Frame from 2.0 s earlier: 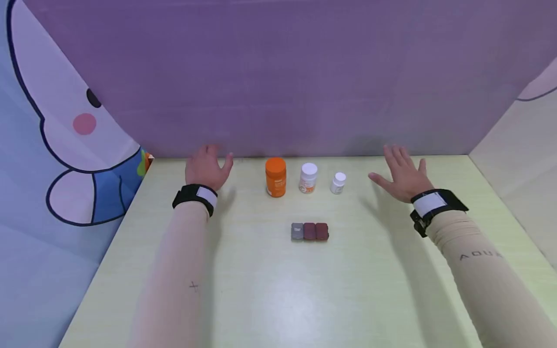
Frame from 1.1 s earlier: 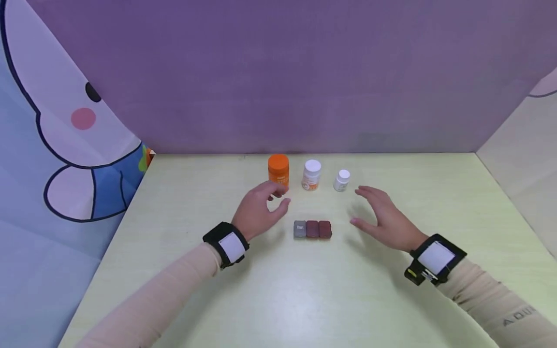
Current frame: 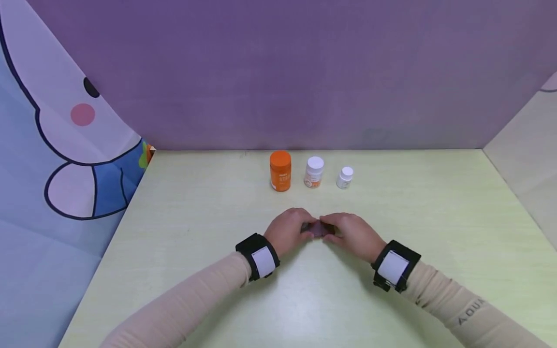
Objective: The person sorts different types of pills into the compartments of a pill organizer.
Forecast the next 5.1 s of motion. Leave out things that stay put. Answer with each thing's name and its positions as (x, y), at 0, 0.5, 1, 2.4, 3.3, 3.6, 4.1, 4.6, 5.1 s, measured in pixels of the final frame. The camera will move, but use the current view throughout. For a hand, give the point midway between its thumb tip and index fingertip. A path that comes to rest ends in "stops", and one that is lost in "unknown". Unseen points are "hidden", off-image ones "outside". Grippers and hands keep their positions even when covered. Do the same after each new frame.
small white pill bottle: (345, 179) (345, 179) (345, 179) (345, 179) (345, 179) (345, 178) (347, 179) (362, 195) (363, 224)
small white bottle cap: (347, 172) (347, 172) (347, 172) (347, 172) (347, 172) (347, 172) (349, 173) (364, 189) (367, 219)
right hand: (317, 227) (317, 231) (318, 234) (320, 216) (346, 170) (341, 172) (340, 178) (352, 193) (354, 220)

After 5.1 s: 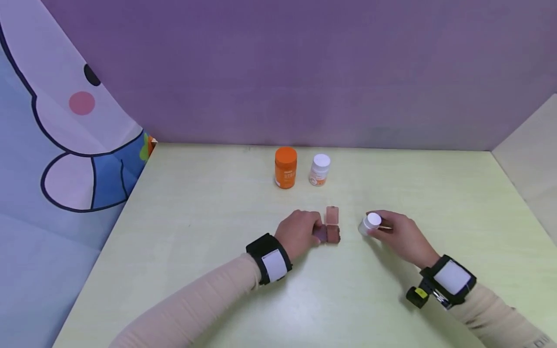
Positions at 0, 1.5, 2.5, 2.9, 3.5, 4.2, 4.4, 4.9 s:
small white pill bottle: (369, 225) (344, 262) (333, 265) stops
small white bottle cap: (373, 220) (347, 257) (335, 261) stops
left hand: (315, 234) (318, 244) (327, 264) stops
right hand: (360, 221) (334, 254) (325, 256) (325, 254) (326, 253) stops

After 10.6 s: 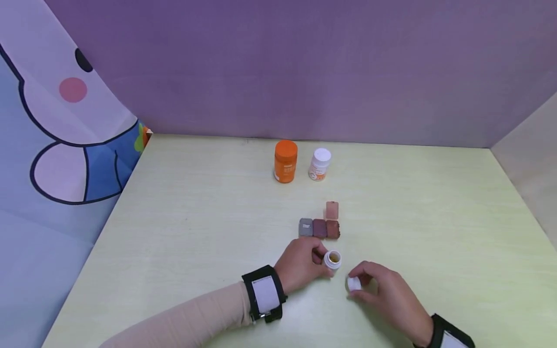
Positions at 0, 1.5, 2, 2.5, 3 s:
small white pill bottle: (332, 261) (336, 260) (341, 262) (349, 255) (350, 240)
left hand: (326, 262) (330, 260) (332, 261) (312, 210) (309, 221)
right hand: (341, 281) (330, 253) (334, 254) (342, 245) (342, 232)

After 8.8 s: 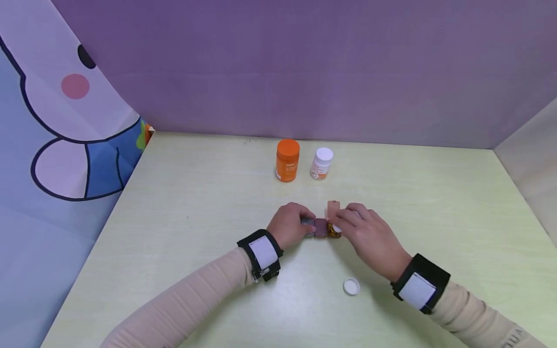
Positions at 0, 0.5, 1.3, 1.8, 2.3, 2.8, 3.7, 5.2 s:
small white pill bottle: (339, 226) (343, 225) (345, 243) (331, 269) (328, 276) stops
left hand: (311, 220) (311, 221) (311, 220) (311, 220) (308, 217) (304, 246) (327, 273) (325, 274)
right hand: (333, 222) (337, 223) (336, 239) (325, 266) (322, 273) (322, 273) (325, 274) (338, 284)

